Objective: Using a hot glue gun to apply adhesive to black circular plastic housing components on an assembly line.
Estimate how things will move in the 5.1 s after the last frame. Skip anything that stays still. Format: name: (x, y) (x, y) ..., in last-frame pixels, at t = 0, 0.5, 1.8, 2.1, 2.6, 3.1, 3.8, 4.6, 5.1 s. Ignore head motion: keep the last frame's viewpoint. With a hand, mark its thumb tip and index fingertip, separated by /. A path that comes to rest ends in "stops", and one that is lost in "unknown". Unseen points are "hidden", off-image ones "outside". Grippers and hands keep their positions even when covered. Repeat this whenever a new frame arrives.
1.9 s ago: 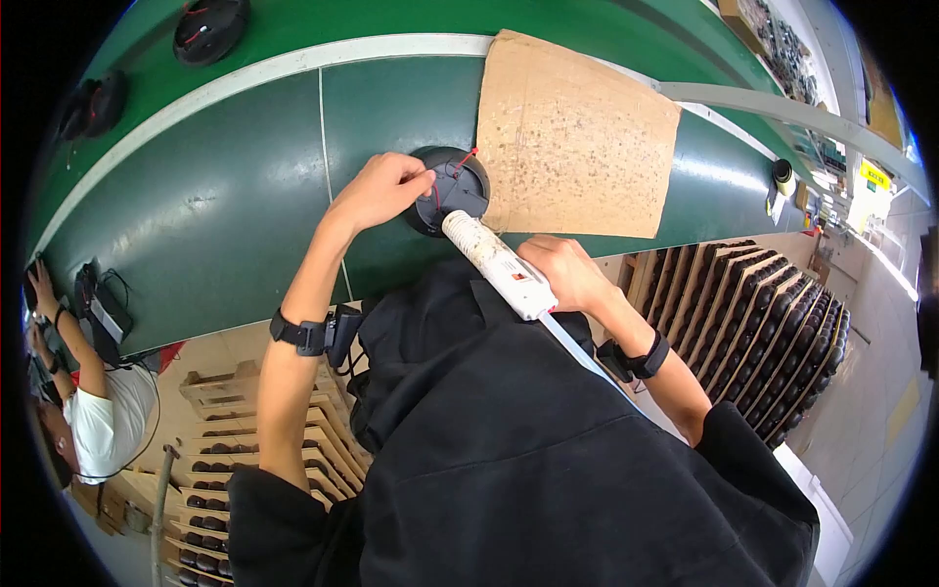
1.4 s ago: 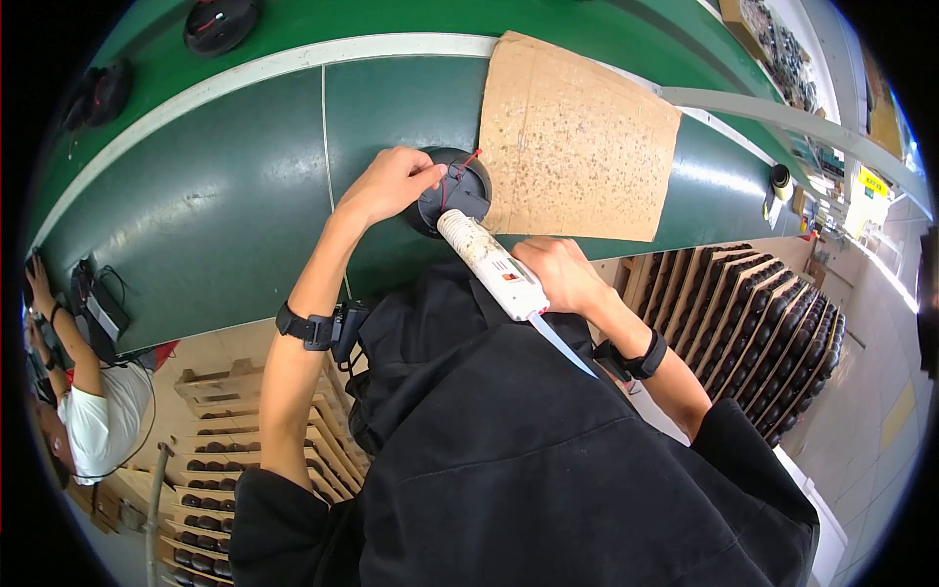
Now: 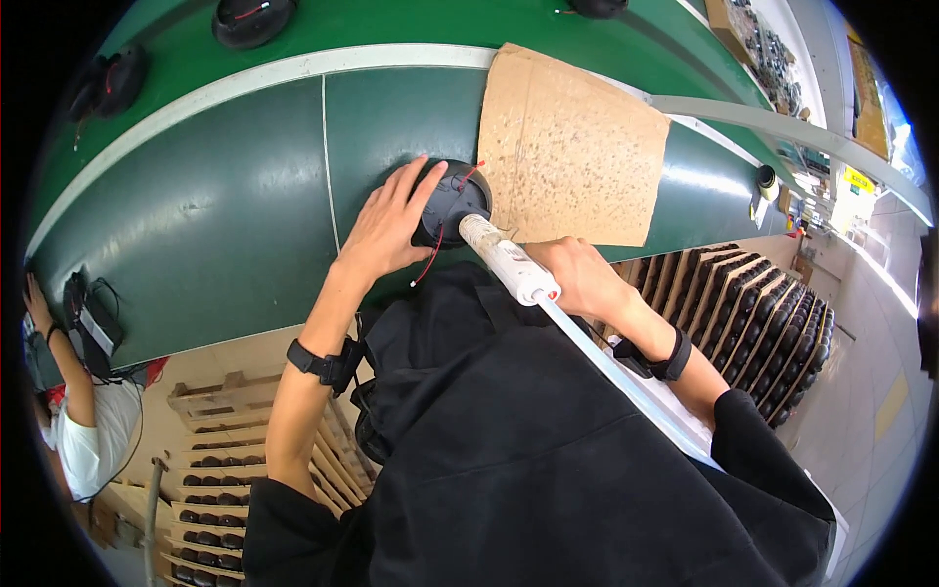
white hot glue gun: (511, 263) (551, 252) (627, 254) (610, 227) (581, 267) (575, 275) (555, 260) stops
black round housing with red wires: (450, 203) (445, 192) (327, 183) stops
black round housing with red wires: (599, 4) (599, 4) (626, 19) (528, 151) (486, 201) (540, 208) (561, 200) (562, 196) (536, 201)
left hand: (422, 249)/(441, 164) (426, 245)/(430, 158) (605, 36)/(578, 3) (485, 139)/(482, 142) (448, 197)/(429, 172) (510, 191)/(493, 165) (541, 168)/(528, 168) (532, 168)/(522, 166) (474, 228)/(480, 223)
right hand: (528, 289)/(537, 269) (569, 289)/(569, 271) (622, 273)/(627, 271) (620, 258)/(622, 248) (592, 298)/(593, 277) (584, 306)/(591, 285) (570, 281)/(579, 265) (562, 276)/(573, 265) (567, 274)/(578, 266)

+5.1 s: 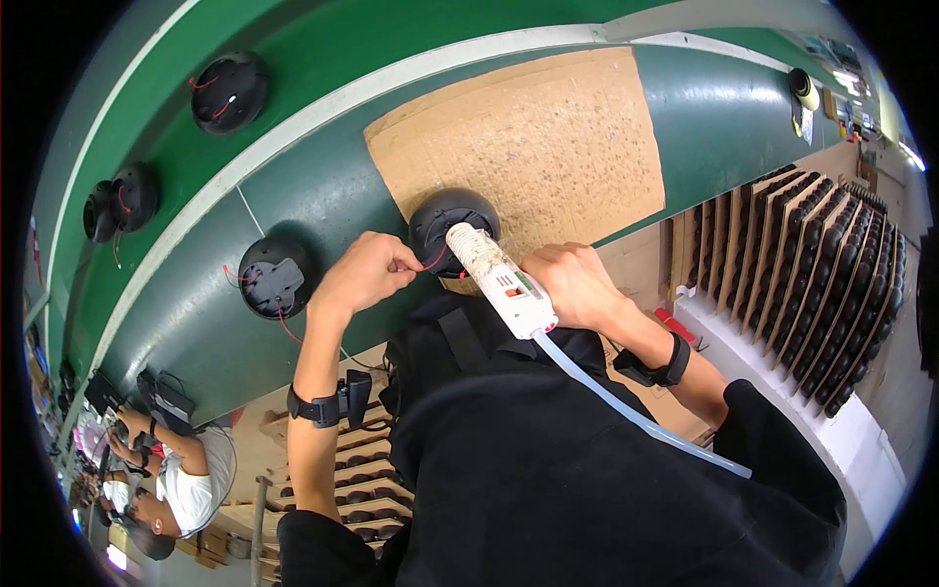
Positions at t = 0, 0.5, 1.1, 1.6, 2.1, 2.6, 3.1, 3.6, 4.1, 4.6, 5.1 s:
white hot glue gun: (502, 282) (507, 283) (520, 275) (527, 279) (511, 291) (514, 288) (518, 285) (520, 283) (520, 277) (523, 271) (570, 258)
left hand: (409, 274)/(417, 264) (420, 264)/(409, 229) (421, 253)/(405, 239) (424, 236)/(425, 225) (441, 222)/(444, 211) (440, 225)/(438, 217) (422, 266)/(422, 260) (427, 277)/(427, 270) (426, 272)/(426, 264) (418, 262)/(413, 241) (457, 259)/(427, 177)
right hand: (522, 295)/(537, 280) (526, 307)/(540, 284) (545, 304)/(547, 276) (549, 307)/(555, 279) (537, 308)/(542, 285) (536, 302)/(542, 284) (544, 304)/(545, 282) (549, 309)/(544, 281) (548, 302)/(548, 277) (551, 300)/(557, 283) (573, 288)/(572, 273)

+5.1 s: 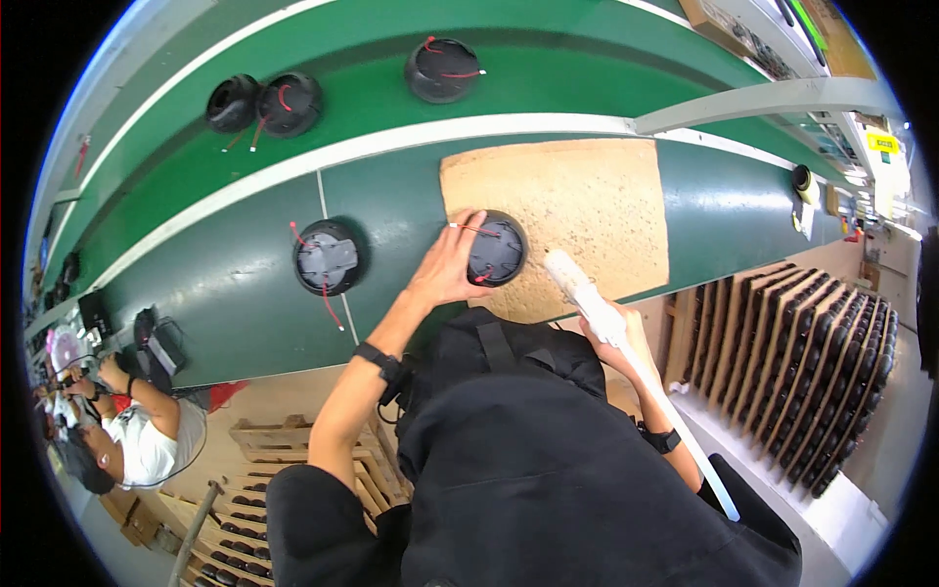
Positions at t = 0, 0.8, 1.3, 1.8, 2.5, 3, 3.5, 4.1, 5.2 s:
white hot glue gun: (585, 298) (588, 262) (599, 266) (599, 282) (600, 292) (573, 321) stops
black round housing with red wires: (490, 248) (389, 265) (314, 233) (314, 243) stops
black round housing with red wires: (442, 69) (442, 69) (442, 69) (436, 83) (497, 269) (502, 268) (504, 274) stops
left hand: (487, 290)/(480, 211) (413, 297)/(347, 261) (370, 234)/(341, 231) (445, 71)/(414, 61) (487, 265)/(485, 228) (539, 249)/(540, 239) (559, 235)/(562, 233) (562, 243)/(561, 244) (544, 239)/(546, 238)
right hand: (585, 324)/(586, 311) (594, 289)/(594, 276) (601, 293)/(605, 284) (604, 311)/(609, 298) (602, 329)/(611, 308) (582, 356)/(591, 330) (576, 346)/(587, 326) stops

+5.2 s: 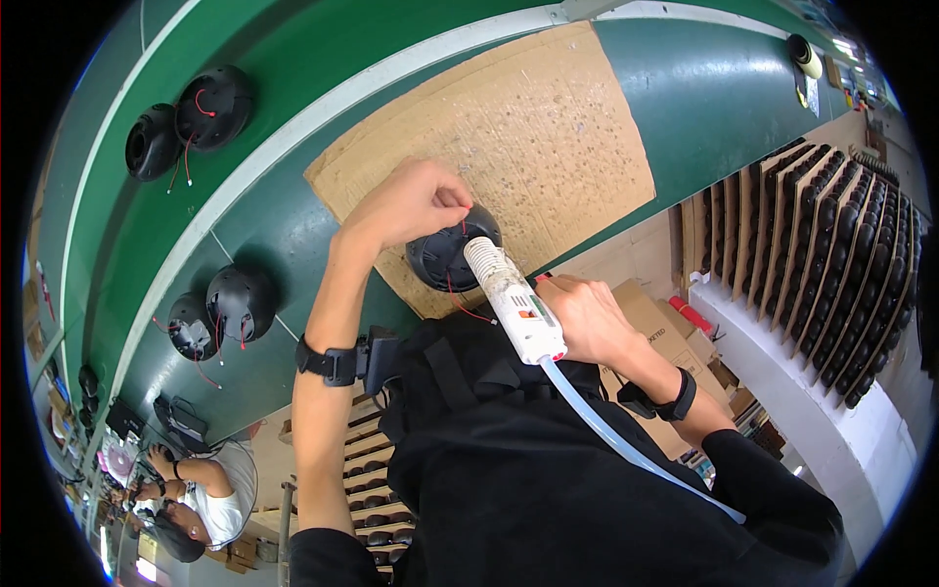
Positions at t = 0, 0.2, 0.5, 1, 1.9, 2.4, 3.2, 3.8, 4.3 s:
black round housing with red wires: (452, 247) (455, 245) (452, 246) (452, 246) (452, 249) (449, 251) (444, 252) (441, 252) (434, 257)
left hand: (459, 215)/(465, 209) (434, 245)/(439, 237) (435, 282)/(442, 271) (438, 246)/(440, 237) (438, 240)/(438, 237) (461, 224)/(460, 224) (445, 237)/(446, 236) (422, 316)/(425, 313) (422, 301)/(424, 298)
right hand: (534, 328)/(550, 307) (535, 327)/(551, 307) (535, 324)/(550, 306) (536, 334)/(551, 308) (551, 332)/(559, 304) (539, 329)/(546, 307) (539, 329)/(546, 309) (541, 331)/(551, 308) (552, 335)/(553, 305)

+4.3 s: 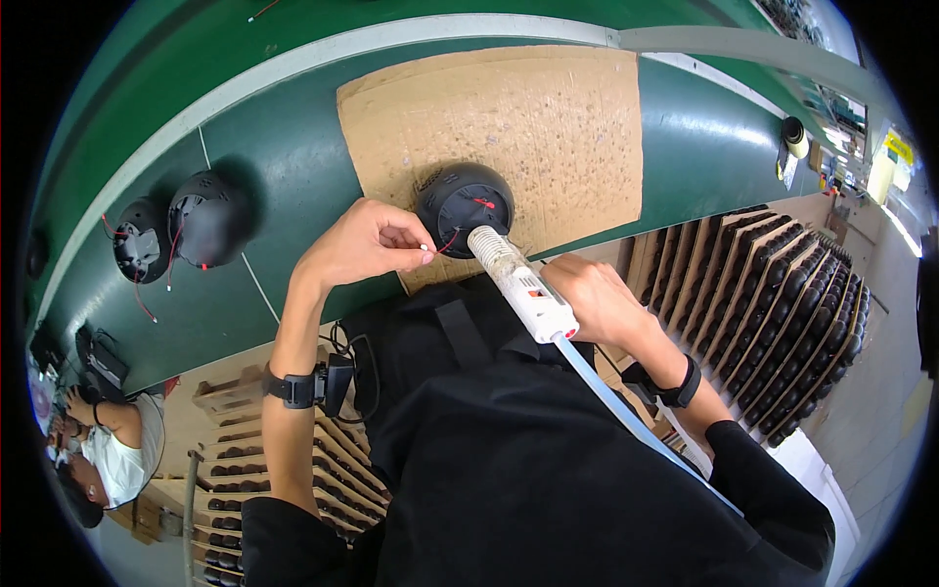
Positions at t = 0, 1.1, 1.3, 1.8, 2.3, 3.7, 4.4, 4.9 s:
white hot glue gun: (522, 285) (586, 229) (578, 217) (575, 213) (585, 246) (526, 264) (516, 273) (510, 271)
black round housing with red wires: (465, 210) (432, 220) (277, 286) (200, 300) stops
black round housing with red wires: outside outside outside outside outside (503, 217) (543, 217) (529, 193)
left hand: (427, 257)/(427, 255) (443, 261)/(398, 179) (319, 301)/(240, 289) (284, 249)/(263, 235) (395, 7)/outside (441, 222)/(423, 210) (451, 176)/(451, 169) (487, 170)/(486, 164)
right hand: (547, 318)/(553, 289) (593, 259)/(589, 248) (586, 255)/(584, 243) (580, 257)/(590, 247) (584, 287)/(590, 276) (529, 304)/(547, 283) (532, 311)/(536, 278) (526, 306)/(541, 280)

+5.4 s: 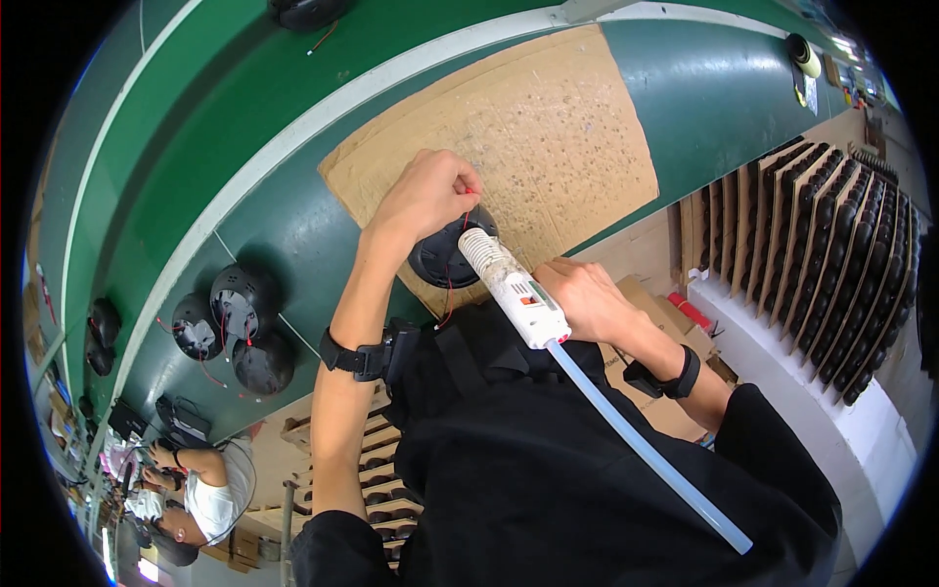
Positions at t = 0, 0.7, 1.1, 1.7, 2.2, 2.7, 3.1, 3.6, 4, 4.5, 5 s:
white hot glue gun: (515, 288) (521, 288) (520, 289) (522, 297) (524, 301) (513, 306) (512, 306) (514, 305) (520, 300) (541, 276) (574, 230)
left hand: (472, 197)/(467, 192) (423, 264)/(424, 255) (435, 281)/(440, 268) (441, 206)/(437, 193) (440, 286)/(436, 296) (454, 216)/(425, 242) (448, 218)/(423, 241) (408, 275)/(406, 286) (407, 292)/(410, 300) (433, 284)/(402, 217) (470, 276)/(418, 207)
right hand: (540, 315)/(546, 290) (546, 313)/(552, 290) (545, 313)/(551, 291) (540, 331)/(549, 299) (546, 330)/(551, 299) (536, 328)/(542, 300) (533, 326)/(542, 301) (538, 323)/(547, 300) (542, 331)/(548, 300) (567, 304)/(565, 289) (585, 265)/(577, 256)

